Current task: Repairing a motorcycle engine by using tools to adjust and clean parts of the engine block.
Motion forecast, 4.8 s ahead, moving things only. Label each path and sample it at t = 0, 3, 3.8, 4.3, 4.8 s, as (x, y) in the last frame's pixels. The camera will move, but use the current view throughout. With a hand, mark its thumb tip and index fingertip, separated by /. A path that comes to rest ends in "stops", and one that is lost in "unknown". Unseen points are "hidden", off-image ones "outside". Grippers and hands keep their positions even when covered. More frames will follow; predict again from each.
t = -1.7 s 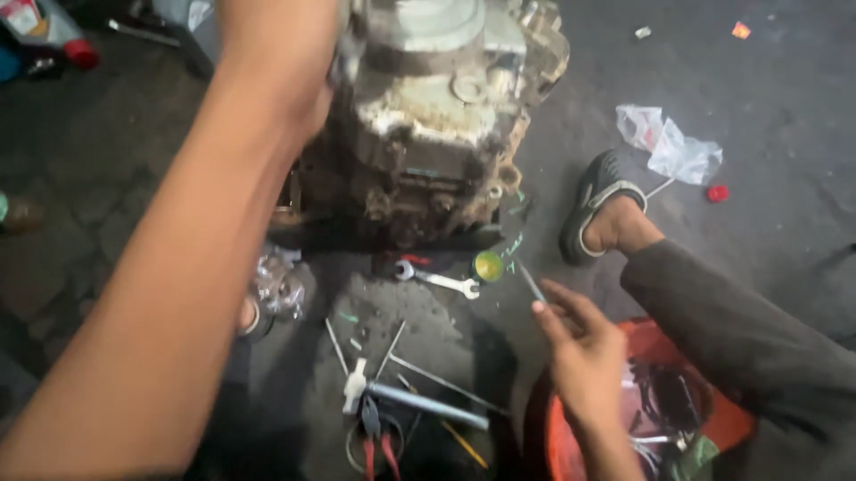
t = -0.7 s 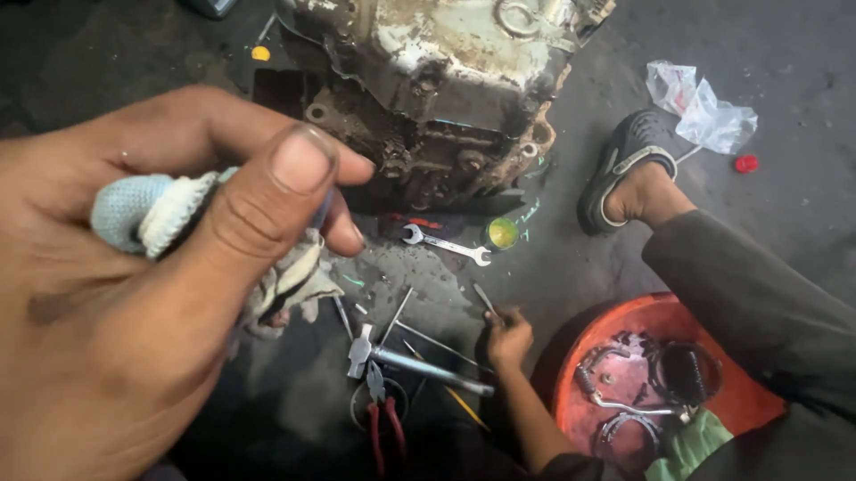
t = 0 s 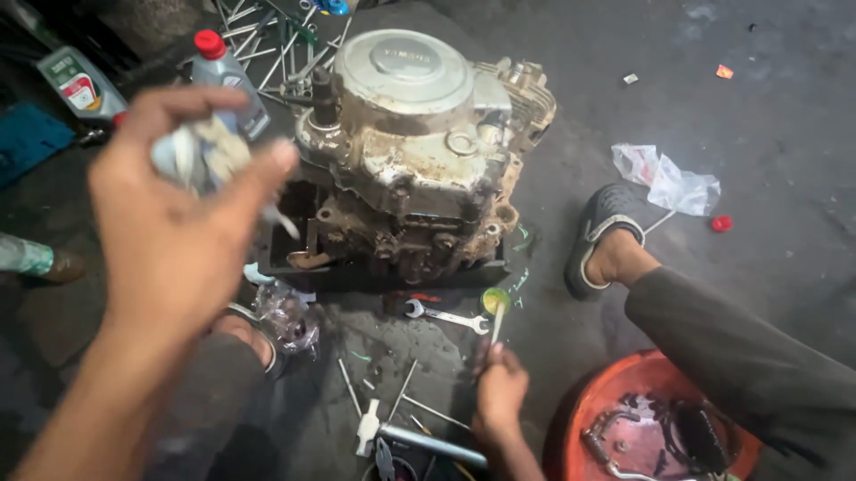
motorcycle engine block: (408, 154) (431, 137) (430, 144) (429, 147) (441, 126)
flat metal scraper tool: (498, 327) hidden hidden (555, 172) (560, 161)
blue and white cloth rag: (207, 158) (393, 22) (389, 32) (386, 44) (404, 22)
left hand: (286, 150)/(246, 107) (439, 60)/(423, 29) (435, 72)/(410, 39) (431, 80)/(409, 50) (453, 58)/(424, 28)

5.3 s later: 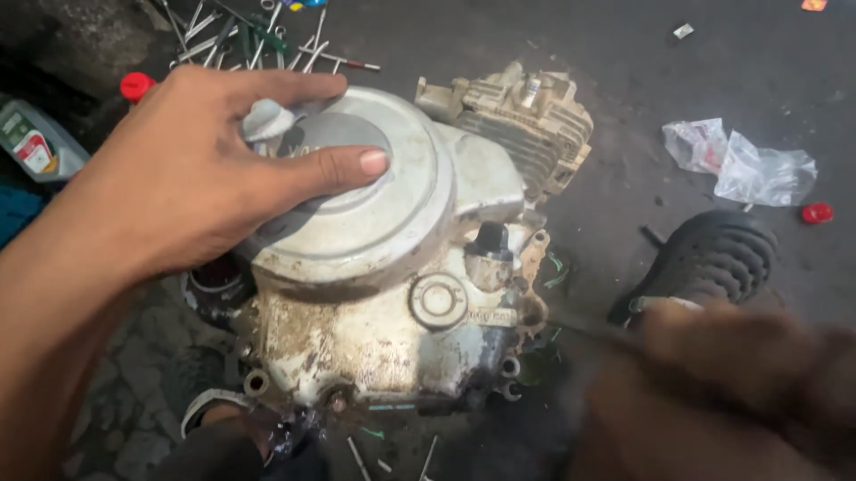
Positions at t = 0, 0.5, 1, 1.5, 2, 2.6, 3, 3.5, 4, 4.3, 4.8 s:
motorcycle engine block: (391, 251) (398, 251) (394, 251) (387, 259) (392, 257) (398, 254) (399, 249) (402, 256) (396, 251) (389, 256) (367, 268)
flat metal scraper tool: (629, 347) (573, 342) (573, 329) (649, 353) (576, 321) (554, 316) (545, 306) (530, 336) (533, 358) (540, 353) (530, 361)
blue and white cloth rag: (267, 123) (268, 125) (254, 125) (243, 137) (245, 129) (250, 119) (248, 119) (262, 123) (257, 115) (248, 125) (214, 138)
left hand: (369, 172)/(325, 99) (370, 175)/(324, 102) (350, 175)/(326, 101) (330, 184)/(316, 114) (346, 171)/(323, 106) (354, 173)/(330, 99) (353, 165)/(330, 97) (361, 169)/(336, 106) (357, 164)/(326, 97) (347, 173)/(306, 109) (320, 183)/(280, 118)
right hand: (802, 347)/(701, 403) (830, 351)/(715, 405) (813, 352)/(724, 399) outside/(791, 418) (682, 279)/(659, 313) (659, 249)/(649, 286) (689, 228)/(631, 247) (688, 238)/(621, 259) (707, 316)/(647, 314) (746, 270)/(657, 288) (765, 281)/(664, 297)

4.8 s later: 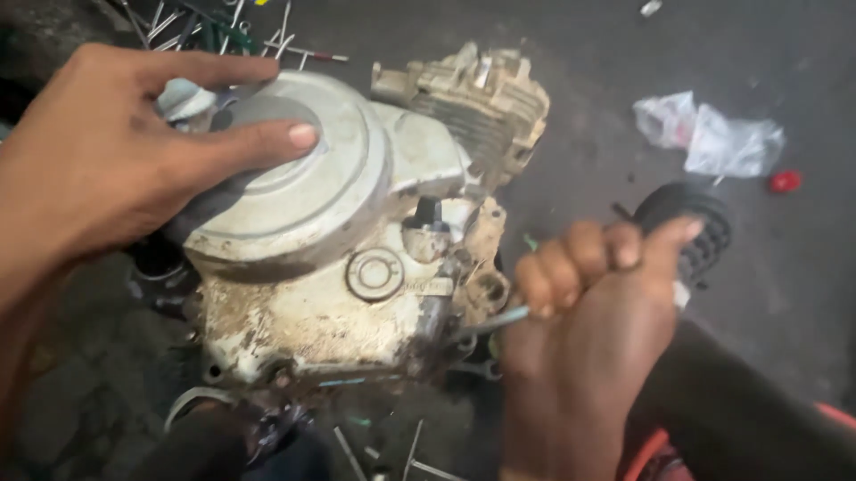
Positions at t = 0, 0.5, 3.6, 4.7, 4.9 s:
motorcycle engine block: (348, 234) (321, 233) hidden hidden hidden
flat metal scraper tool: (508, 317) (523, 362) (405, 371) (419, 390) (418, 379)
blue and white cloth rag: (185, 102) (163, 88) hidden hidden hidden
left hand: (295, 146)/(253, 84) (276, 142)/(223, 66) unknown
right hand: (728, 226)/(634, 246) (734, 336)/(594, 370) (397, 406)/(381, 392) (412, 418)/(401, 395) (413, 417)/(401, 394)

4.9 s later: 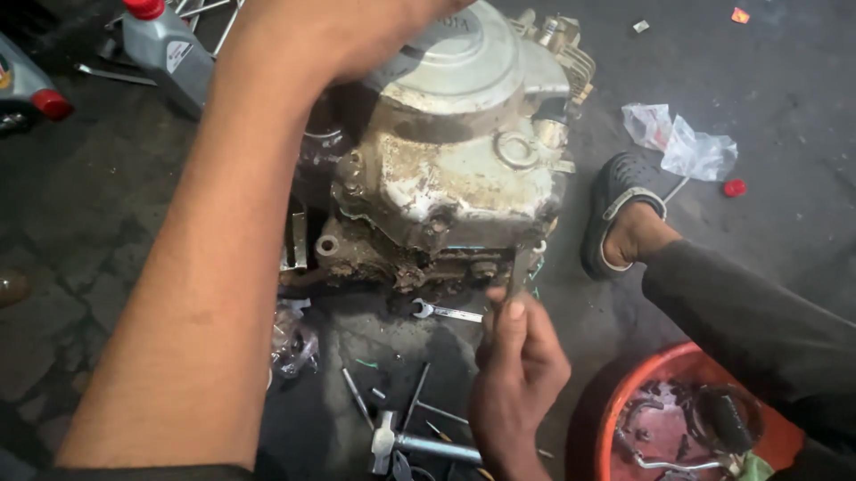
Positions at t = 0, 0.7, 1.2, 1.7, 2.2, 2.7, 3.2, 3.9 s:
motorcycle engine block: hidden (481, 132) (485, 134) (487, 130) (485, 129) (472, 129) (493, 113) (501, 113)
flat metal scraper tool: (516, 283) (568, 254) (590, 266) (605, 257) (592, 273) (625, 251) (591, 270) (566, 260)
right hand: (514, 313)/(491, 302) (575, 284)/(576, 252) (598, 279)/(589, 253) (611, 276)/(606, 243) (604, 295)/(602, 261) (635, 266)/(623, 231) (594, 299)/(586, 276) (570, 284)/(565, 261)

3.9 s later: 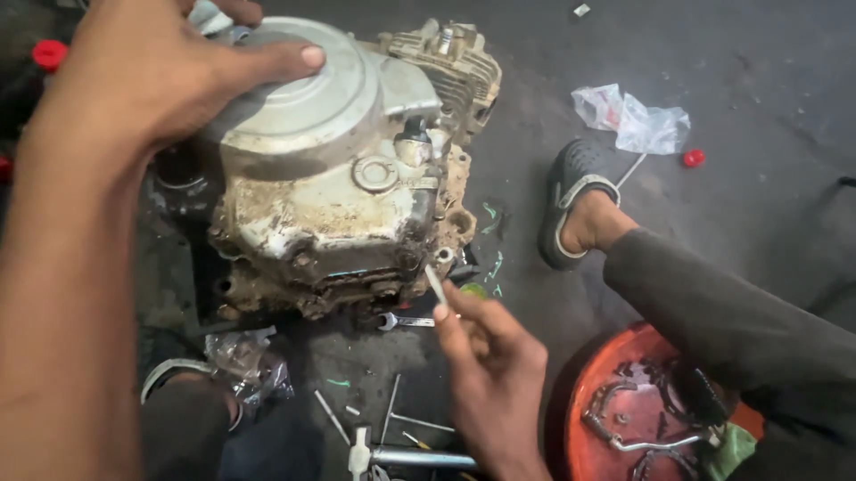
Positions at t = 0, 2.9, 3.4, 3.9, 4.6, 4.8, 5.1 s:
motorcycle engine block: (334, 167) hidden (342, 184) (335, 180) (310, 197) (310, 188) (313, 189)
flat metal scraper tool: (439, 291) (271, 327) (258, 323) (286, 326) (273, 308) (243, 281) (247, 274)
right hand: (440, 315)/(441, 291) (276, 354)/(290, 345) (263, 347)/(279, 367) (283, 345)/(307, 357) (279, 331)/(299, 350) (249, 305)/(269, 324) (255, 304)/(274, 324)

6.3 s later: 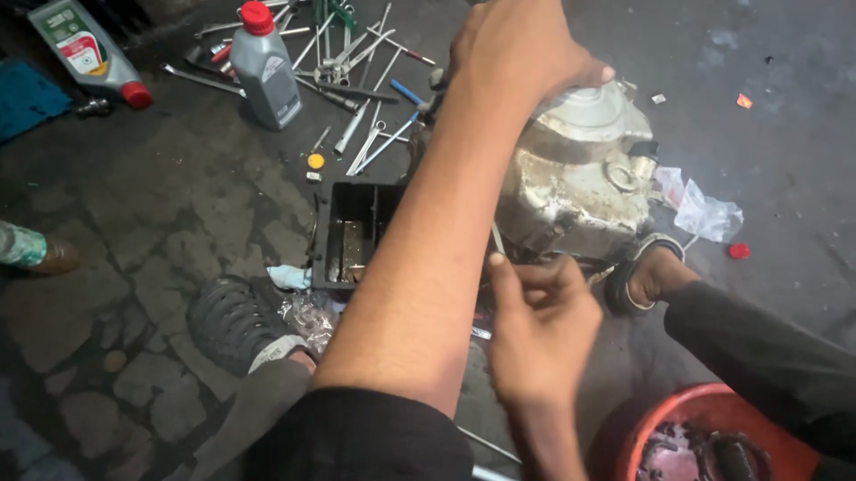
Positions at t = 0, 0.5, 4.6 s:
flat metal scraper tool: (498, 243) (587, 323) (583, 301)
left hand: (599, 75)/(550, 22) (598, 82)/(547, 1) unknown
right hand: (497, 260)/(507, 282) (596, 350)/(607, 321) (587, 306)/(596, 290)

